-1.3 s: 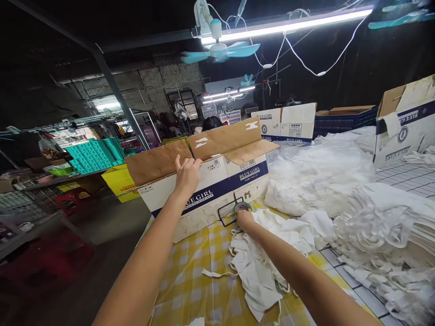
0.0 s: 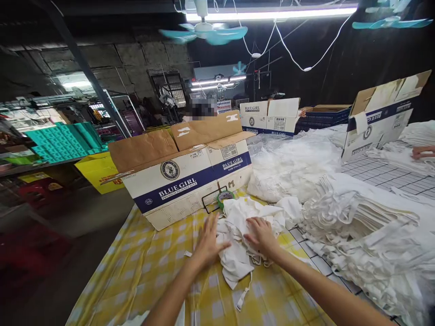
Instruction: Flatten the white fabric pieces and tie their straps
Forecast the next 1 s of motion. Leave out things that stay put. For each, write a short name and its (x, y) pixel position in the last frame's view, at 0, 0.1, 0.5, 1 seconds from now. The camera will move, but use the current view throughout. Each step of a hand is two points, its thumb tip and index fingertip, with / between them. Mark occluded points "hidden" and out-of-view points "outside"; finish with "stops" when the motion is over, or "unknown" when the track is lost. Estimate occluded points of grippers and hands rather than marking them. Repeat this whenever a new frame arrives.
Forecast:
left hand: (228, 244)/(219, 216) (237, 270)/(228, 231) (222, 240)/(225, 232) (251, 284)/(242, 255)
right hand: (248, 233)/(247, 222) (249, 243)/(246, 237) (260, 255)/(258, 255) (245, 219)/(246, 216)

